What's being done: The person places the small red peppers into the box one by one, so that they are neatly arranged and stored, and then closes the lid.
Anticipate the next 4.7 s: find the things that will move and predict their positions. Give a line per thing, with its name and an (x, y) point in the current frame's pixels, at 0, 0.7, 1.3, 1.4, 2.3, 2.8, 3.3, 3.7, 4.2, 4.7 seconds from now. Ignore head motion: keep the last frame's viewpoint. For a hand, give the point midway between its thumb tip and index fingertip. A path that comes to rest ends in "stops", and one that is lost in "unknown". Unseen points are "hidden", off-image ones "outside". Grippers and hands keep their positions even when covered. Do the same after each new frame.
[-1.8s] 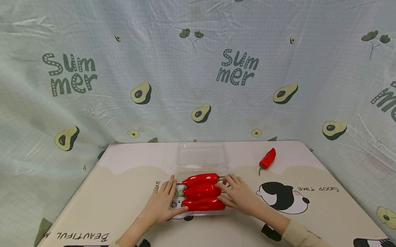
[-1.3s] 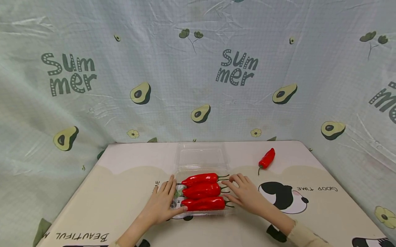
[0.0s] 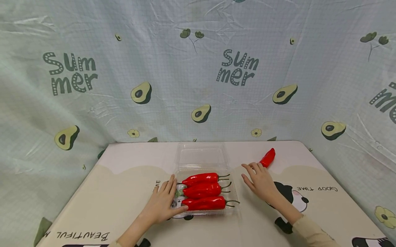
right hand: (239, 170) (250, 160) (258, 153) (260, 152) (264, 151) (262, 153) (260, 158) (264, 158) stops

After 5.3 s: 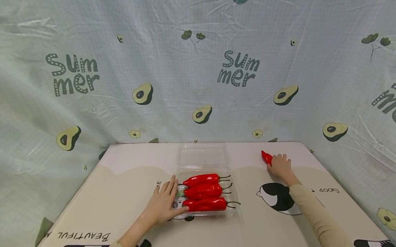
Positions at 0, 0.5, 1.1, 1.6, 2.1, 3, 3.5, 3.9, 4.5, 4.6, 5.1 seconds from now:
small red pepper: (269, 159) (269, 160) (268, 162) (265, 162) (261, 163) (255, 166) (248, 166) (244, 167) (237, 168) (236, 168) (229, 172)
right hand: (269, 163) (269, 163) (267, 163) (264, 164) (261, 165) (254, 168) (248, 168) (243, 168) (237, 170) (236, 170) (229, 173)

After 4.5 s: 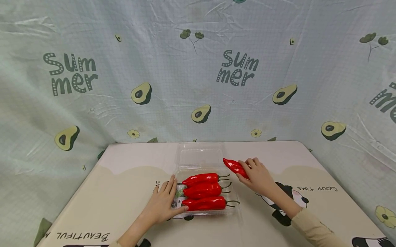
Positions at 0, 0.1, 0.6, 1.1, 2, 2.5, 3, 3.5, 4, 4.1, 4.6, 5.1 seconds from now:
small red pepper: (236, 167) (235, 167) (228, 171) (221, 176) (210, 179) (203, 182) (201, 182) (202, 182) (202, 181) (202, 181) (202, 182) (205, 181)
right hand: (236, 169) (235, 169) (228, 172) (221, 177) (209, 179) (203, 181) stops

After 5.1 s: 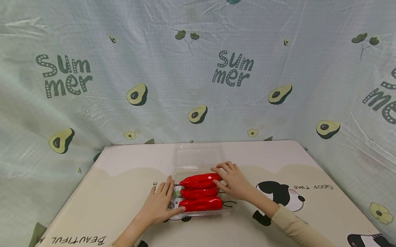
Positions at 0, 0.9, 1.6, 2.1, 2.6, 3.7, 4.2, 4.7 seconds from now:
left hand: (177, 194) (174, 190) (165, 164) (160, 156) (160, 162) (168, 164) stops
right hand: (210, 176) (226, 163) (228, 159) (229, 154) (231, 153) (225, 158) (224, 160) (223, 163)

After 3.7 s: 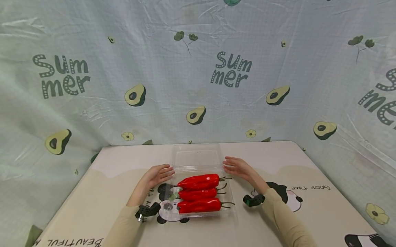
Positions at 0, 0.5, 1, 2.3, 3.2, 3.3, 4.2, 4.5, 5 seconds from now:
clear plastic box's hinged lid: (197, 158) (197, 158) (197, 157) (197, 151) (197, 146) stops

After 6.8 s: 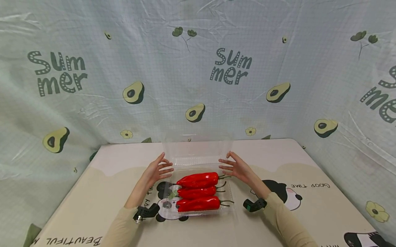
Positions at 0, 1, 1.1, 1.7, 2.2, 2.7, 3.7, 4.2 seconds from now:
clear plastic box's hinged lid: (197, 148) (198, 151) (198, 151) (197, 155) (198, 162) (198, 168) (198, 178) (198, 180)
left hand: (164, 158) (165, 158) (166, 158) (165, 159) (162, 164) (161, 167) (160, 183) (160, 188)
right hand: (225, 155) (225, 155) (225, 156) (225, 156) (227, 158) (227, 165) (229, 175) (229, 178)

